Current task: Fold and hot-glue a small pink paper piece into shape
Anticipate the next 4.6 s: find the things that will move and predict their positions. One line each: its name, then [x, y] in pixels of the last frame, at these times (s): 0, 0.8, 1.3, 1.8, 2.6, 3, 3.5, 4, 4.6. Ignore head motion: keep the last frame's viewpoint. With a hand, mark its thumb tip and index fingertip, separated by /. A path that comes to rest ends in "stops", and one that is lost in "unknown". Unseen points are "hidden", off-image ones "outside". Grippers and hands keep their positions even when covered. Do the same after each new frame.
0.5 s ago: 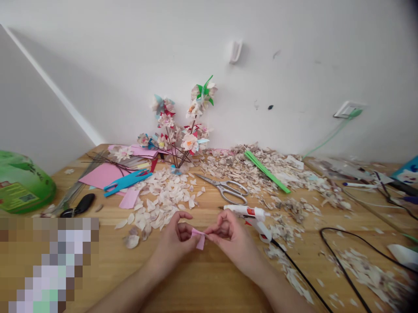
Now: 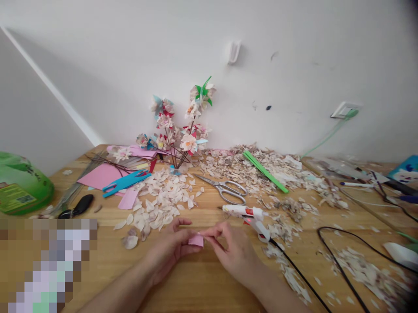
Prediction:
right hand: [211, 236]/[209, 238] [206, 233]/[215, 230] [209, 236]/[209, 238] [209, 243]/[200, 247] [208, 233]/[215, 231] [208, 234]/[223, 229] [208, 232]/[224, 227] [214, 237]/[214, 242] [215, 237]/[212, 249]

